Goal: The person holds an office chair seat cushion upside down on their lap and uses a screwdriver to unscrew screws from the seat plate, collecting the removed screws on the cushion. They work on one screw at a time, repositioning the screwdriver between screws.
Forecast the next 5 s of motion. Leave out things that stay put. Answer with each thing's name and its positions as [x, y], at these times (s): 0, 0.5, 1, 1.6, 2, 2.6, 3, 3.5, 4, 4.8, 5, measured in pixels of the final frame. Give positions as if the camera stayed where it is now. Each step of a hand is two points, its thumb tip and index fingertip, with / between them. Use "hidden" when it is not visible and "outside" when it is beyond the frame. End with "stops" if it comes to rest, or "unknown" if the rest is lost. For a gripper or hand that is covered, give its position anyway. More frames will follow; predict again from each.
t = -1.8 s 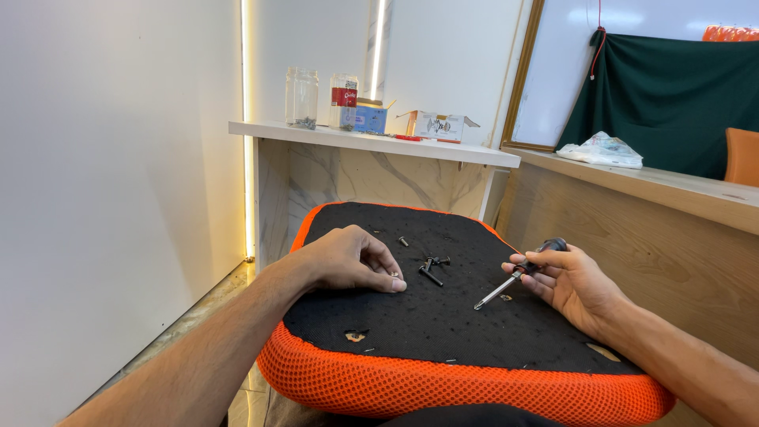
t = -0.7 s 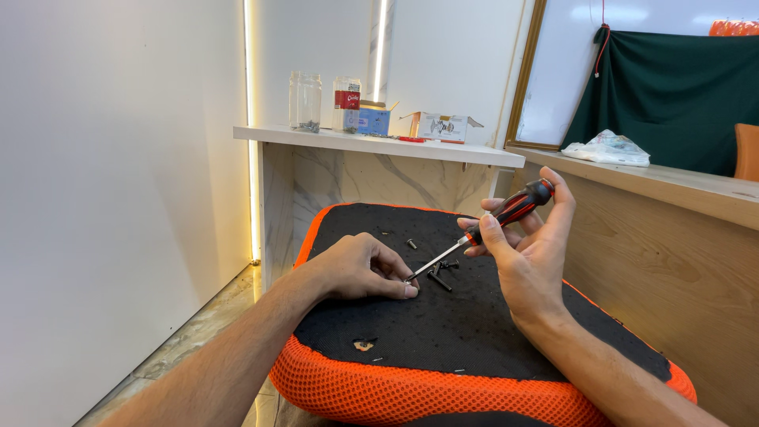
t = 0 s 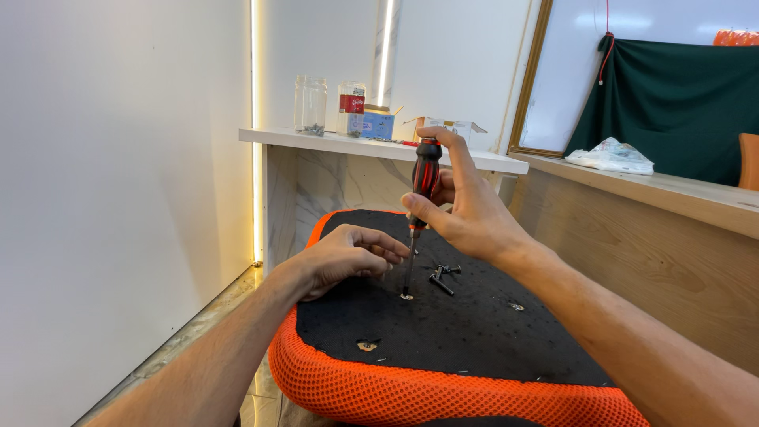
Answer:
red and black screwdriver: [417, 216] [436, 224] [440, 226] [425, 221] [445, 228] [446, 227] [450, 229] [454, 227] [456, 230] [453, 231] [443, 225]
left hand: [384, 271]/[403, 255] [387, 253]/[402, 241] [425, 273]/[416, 251] [419, 274]/[417, 230] [379, 253]/[378, 224] [392, 271]/[385, 261] stops
right hand: [406, 197]/[426, 129] [452, 200]/[416, 208] [451, 210]/[425, 214] [440, 210]/[415, 212] [439, 211]/[425, 208] [469, 201]/[432, 210] [466, 194]/[437, 204] [460, 198]/[446, 199] [443, 203]/[441, 212] [464, 200]/[445, 207] [463, 199]/[439, 202]

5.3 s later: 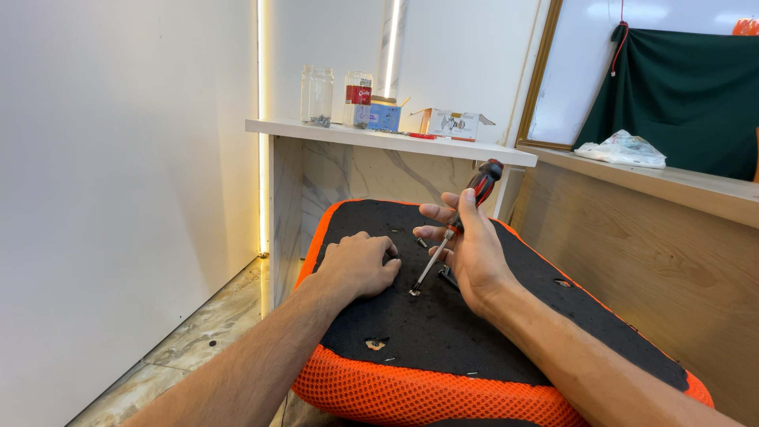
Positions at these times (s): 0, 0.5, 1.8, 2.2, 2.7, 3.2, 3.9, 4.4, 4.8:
red and black screwdriver: [457, 223] [455, 221] [442, 219] [443, 220] [445, 220] [441, 217] [459, 224] [458, 222] [452, 220]

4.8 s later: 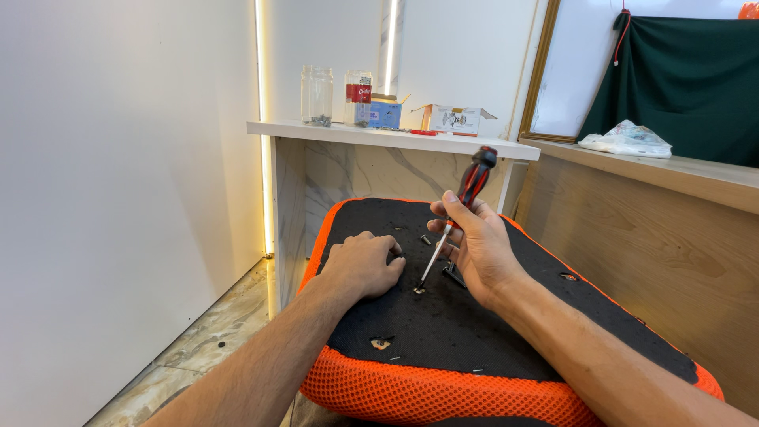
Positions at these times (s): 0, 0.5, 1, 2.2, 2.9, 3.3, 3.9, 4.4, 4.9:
right hand: [456, 193]/[447, 200] [461, 192]/[449, 200] [457, 195]/[445, 195] [450, 216]/[445, 185] [469, 192]/[444, 193] [478, 190]/[452, 191] [467, 189]/[443, 192] stops

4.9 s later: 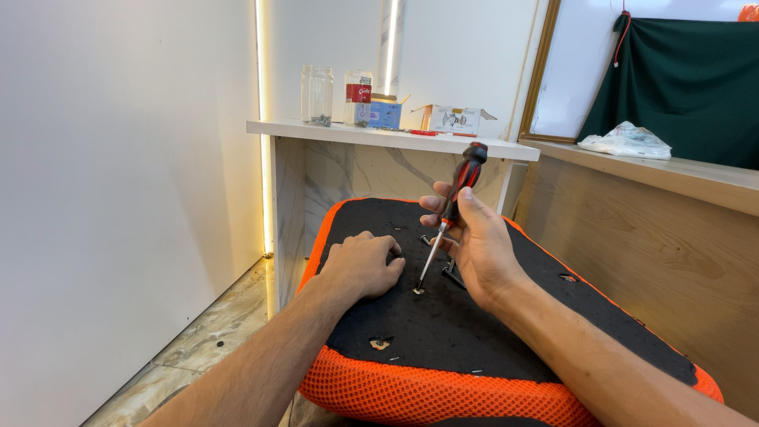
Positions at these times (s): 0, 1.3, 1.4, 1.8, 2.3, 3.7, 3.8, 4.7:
red and black screwdriver: [448, 215] [461, 223] [456, 220] [462, 223] [461, 229] [462, 224] [454, 223] [456, 221]
right hand: [468, 188]/[441, 191] [483, 191]/[455, 195] [479, 190]/[449, 191] [484, 190]/[455, 193] [473, 197]/[459, 204] [472, 190]/[449, 203] [477, 193]/[449, 199] [463, 194]/[445, 199]

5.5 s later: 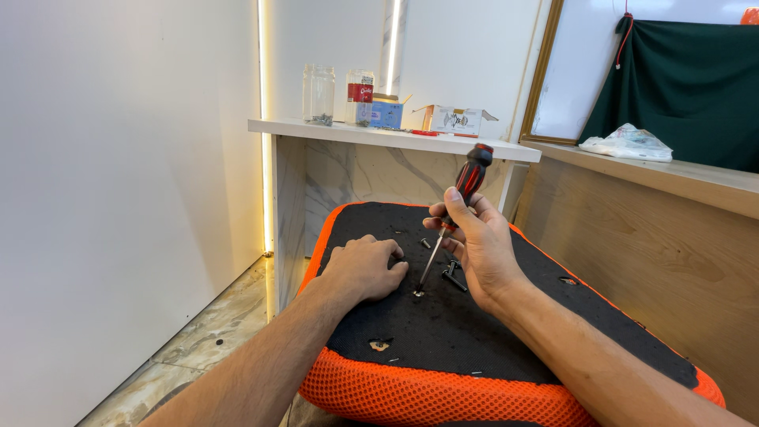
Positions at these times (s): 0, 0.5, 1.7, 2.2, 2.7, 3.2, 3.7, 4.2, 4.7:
red and black screwdriver: [451, 216] [453, 217] [445, 218] [445, 218] [436, 230] [509, 236] [580, 260] [588, 263] [581, 259]
orange and black seat cushion: [473, 313] [473, 313] [473, 313] [473, 313] [473, 313] [470, 312] [468, 308] [466, 305] [442, 300]
short black screw: [420, 287] [420, 286] [417, 288] [417, 290] [403, 301] hidden hidden hidden hidden
left hand: [403, 269]/[394, 259] [422, 277]/[402, 259] [417, 272]/[403, 257] [417, 273]/[403, 259] [419, 272]/[405, 258] [430, 279]/[405, 262] [478, 292]/[438, 267] [470, 293]/[437, 260] [434, 283]/[423, 266]
right hand: [458, 189]/[444, 198] [465, 189]/[448, 195] [462, 194]/[444, 197] [461, 195]/[441, 200] [455, 201]/[434, 204] [535, 204]/[510, 211] [592, 226]/[572, 244] [593, 231]/[585, 250] [596, 229]/[579, 248]

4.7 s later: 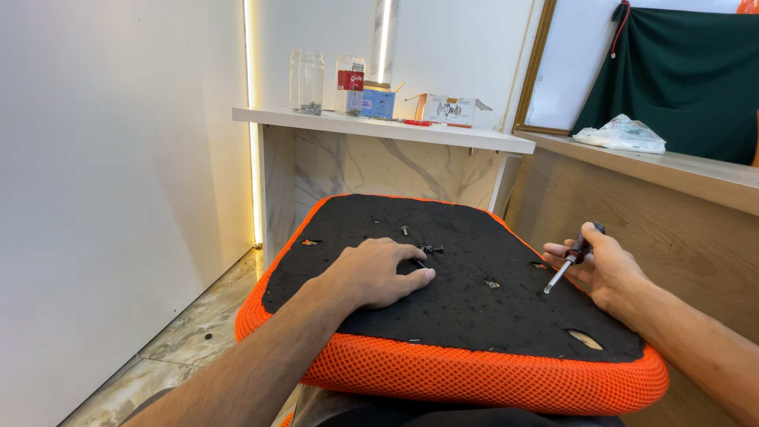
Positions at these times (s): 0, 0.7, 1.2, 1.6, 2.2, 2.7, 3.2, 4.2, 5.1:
red and black screwdriver: [574, 255] [566, 256] [567, 254] [569, 256] [568, 255] [567, 255] [567, 257] [581, 265] [615, 231]
long black bolt: [421, 264] [416, 267] [413, 269] [442, 289] hidden hidden hidden [555, 314] [584, 318]
left hand: [428, 278]/[418, 261] [410, 269]/[394, 264] [419, 258]/[402, 263] [454, 284]/[443, 282] [452, 298]/[448, 288] [462, 288]/[458, 287] [445, 297]/[449, 285] [570, 308]/[558, 297] [588, 335]/[582, 319]
right hand: [589, 225]/[572, 244] [580, 221]/[563, 240] [583, 219]/[565, 237] [586, 221]/[567, 239] [583, 221]/[566, 240] [582, 221]/[565, 240] [584, 222]/[564, 240] [603, 230]/[574, 244] [658, 179]/[624, 186]

